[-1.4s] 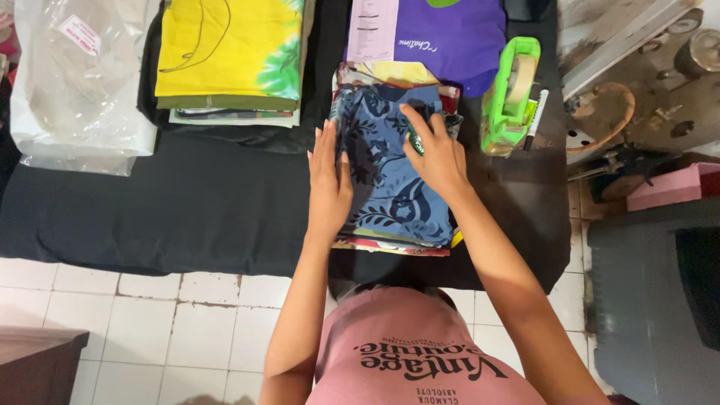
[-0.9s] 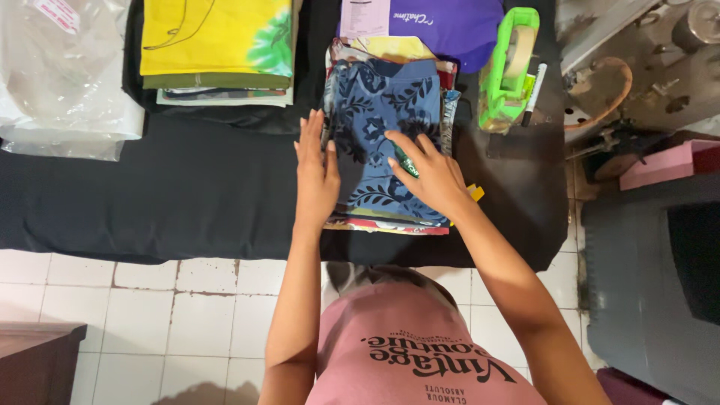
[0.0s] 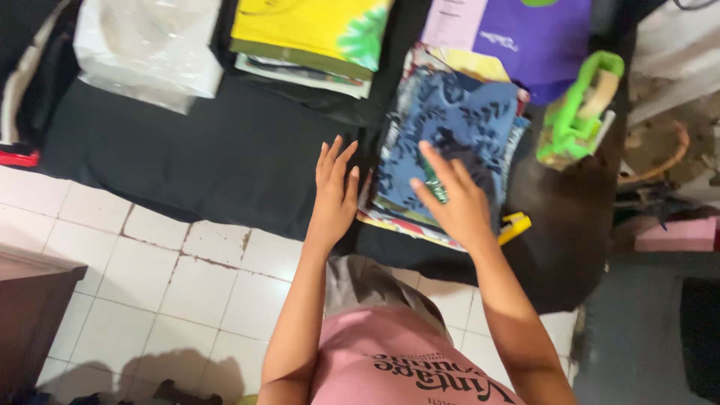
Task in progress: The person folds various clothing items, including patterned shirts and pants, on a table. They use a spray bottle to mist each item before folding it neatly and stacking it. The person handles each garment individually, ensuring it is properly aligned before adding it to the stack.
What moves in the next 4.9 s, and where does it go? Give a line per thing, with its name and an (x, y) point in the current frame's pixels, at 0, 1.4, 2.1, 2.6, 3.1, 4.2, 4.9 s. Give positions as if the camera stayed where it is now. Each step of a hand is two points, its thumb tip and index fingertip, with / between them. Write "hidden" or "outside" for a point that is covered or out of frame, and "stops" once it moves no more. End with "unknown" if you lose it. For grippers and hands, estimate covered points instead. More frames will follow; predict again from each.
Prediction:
green spray bottle: (435, 186) (284, 166) (284, 166) (284, 166) (284, 166) (254, 162) (387, 192)
yellow tie-dye shirt: (312, 25) (366, 45) (510, 96) (458, 157) (473, 157) (464, 159) (464, 159)
left hand: (356, 170)/(355, 143) (303, 62)/(304, 49) (399, 104)/(406, 79) (385, 187)/(378, 167) (455, 134)/(464, 102) (255, 180)/(242, 156) (345, 162)/(360, 148)
right hand: (414, 185)/(424, 146) (428, 80)/(427, 57) (609, 162)/(621, 122) (505, 225)/(506, 211) (490, 148)/(515, 119) (272, 175)/(274, 138) (384, 178)/(396, 134)

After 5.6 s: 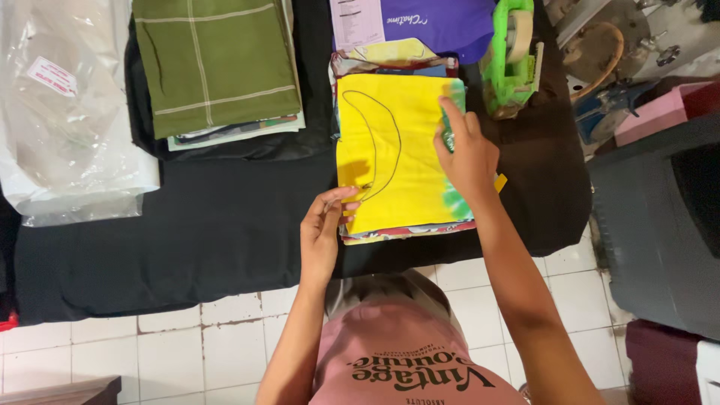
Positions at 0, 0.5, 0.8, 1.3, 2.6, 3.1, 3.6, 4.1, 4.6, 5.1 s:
green spray bottle: (448, 135) (454, 176) (420, 197) (412, 228) (342, 133) (334, 97) (337, 77) (400, 38) (491, 194) (488, 213)
olive green garment with white lines: (216, 62) (216, 62) (216, 62) (216, 62) (216, 62) (233, 37) (247, 31) (288, 5) (402, 129) (391, 137)
left hand: (336, 201)/(350, 192) (340, 208)/(354, 199) (342, 211)/(356, 201) (343, 216)/(345, 189) (271, 185)/(282, 174) (272, 140)/(284, 130) (186, 91)/(207, 91) (210, 35)/outside (353, 190)/(344, 176) (350, 202)/(328, 177)
right hand: (439, 131)/(443, 101) (441, 175)/(446, 148) (407, 200)/(409, 170) (406, 243)/(405, 184) (324, 132)/(328, 99) (320, 78)/(324, 81) (323, 64)/(319, 48) (391, 43)/outside (474, 184)/(479, 157) (463, 208)/(478, 177)

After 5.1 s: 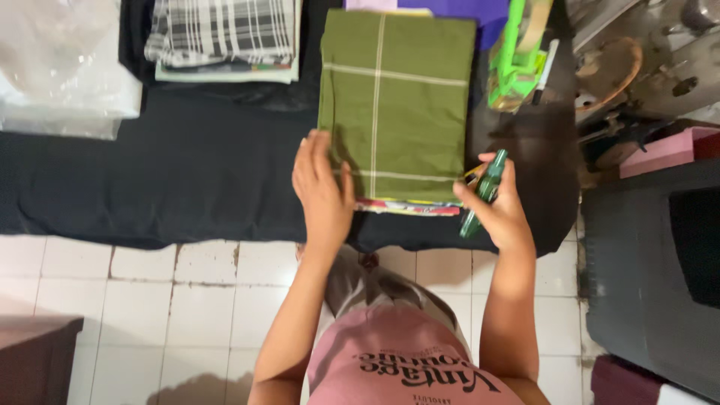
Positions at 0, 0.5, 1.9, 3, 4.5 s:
green spray bottle: (484, 195) (487, 181) (499, 152) (484, 140) (336, 63)
black and white plaid garment: (223, 28) (223, 28) (223, 28) (223, 28) outside
left hand: (343, 167)/(323, 136) (420, 193)/(409, 153) (446, 209)/(454, 168) (408, 156)/(409, 126) (268, 77)/(290, 75)
right hand: (459, 190)/(479, 161) (477, 170)/(487, 124) (473, 145)/(501, 113) (466, 135)/(495, 109) (319, 38)/(322, 43)

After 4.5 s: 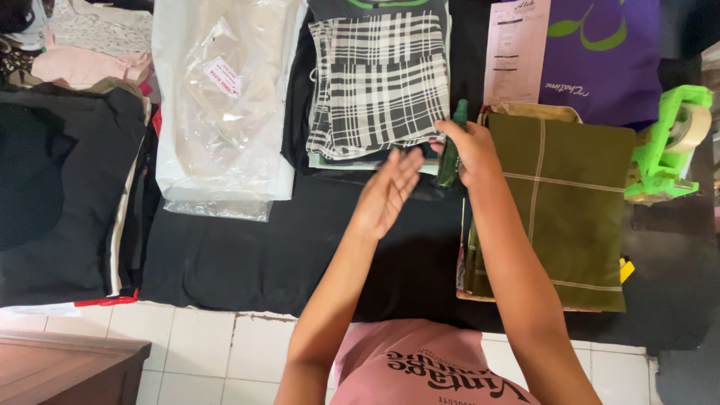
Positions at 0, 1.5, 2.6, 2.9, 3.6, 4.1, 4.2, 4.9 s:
green spray bottle: (452, 146) (687, 286) (606, 317) (606, 312) (586, 212) (531, 242) (532, 252) (580, 280)
black and white plaid garment: (378, 83) (618, 211) (562, 245) (577, 249) stops
left hand: (389, 160)/(406, 155) (501, 247)/(477, 198) (490, 236)/(494, 213) (537, 168)/(548, 141) (498, 244)/(519, 206) (484, 260)/(487, 227) stops
right hand: (440, 124)/(439, 126) (676, 281)/(704, 210) (638, 285)/(597, 261) (628, 286)/(613, 244) (575, 209)/(591, 184) (523, 244)/(524, 217) (523, 253)/(522, 227) (566, 274)/(570, 251)

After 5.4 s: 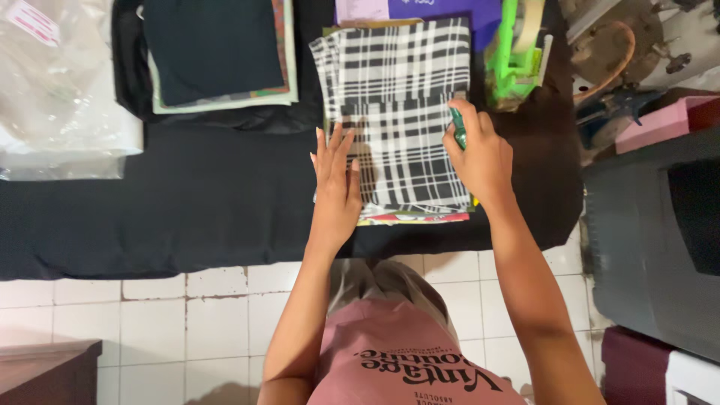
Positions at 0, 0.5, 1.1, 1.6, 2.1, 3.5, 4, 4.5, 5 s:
green spray bottle: (459, 130) (329, 92) (342, 90) (377, 74) (591, 88) (446, 146) (456, 106) (440, 159) (444, 184)
dark navy shorts: (214, 47) (214, 47) (249, 34) (269, 71) (457, 54) (396, 129) stops
left hand: (354, 164)/(353, 133) (259, 138)/(252, 109) (257, 110)/(282, 110) (199, 89)/(210, 75) (343, 73)/(349, 33) (354, 174)/(347, 157) (348, 170)/(344, 151) (329, 161)/(328, 138) (329, 159)/(328, 137)
right hand: (448, 129)/(452, 102) (301, 94)/(317, 36) (313, 69)/(321, 75) (354, 71)/(362, 46) (575, 62)/(596, 46) (435, 141)/(437, 109) (451, 101)/(450, 66) (427, 157)/(428, 131) (430, 181)/(432, 160)

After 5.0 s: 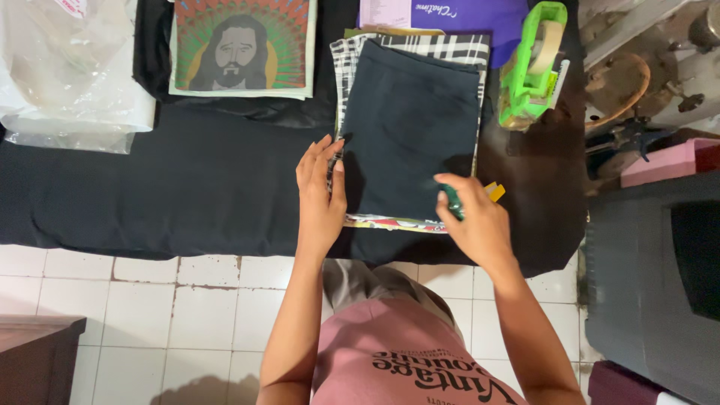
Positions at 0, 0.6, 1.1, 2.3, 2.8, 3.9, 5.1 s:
green spray bottle: (452, 201) (369, 129) (350, 105) (451, 56) (645, 103) (482, 231) (473, 81)
gray t-shirt with bearded man print: (242, 38) (242, 38) (258, 9) (282, 40) (486, 32) (405, 131) (405, 131)
left hand: (340, 166)/(341, 144) (276, 160)/(274, 139) (277, 145)/(290, 141) (157, 40)/(172, 18) (348, 43)/(360, 20) (346, 185)/(329, 152) (421, 83)/(402, 50)
right hand: (438, 197)/(442, 176) (342, 116)/(342, 100) (328, 91)/(335, 89) (437, 40)/outside (657, 58)/(666, 58) (460, 212)/(483, 181) (445, 82)/(470, 61)

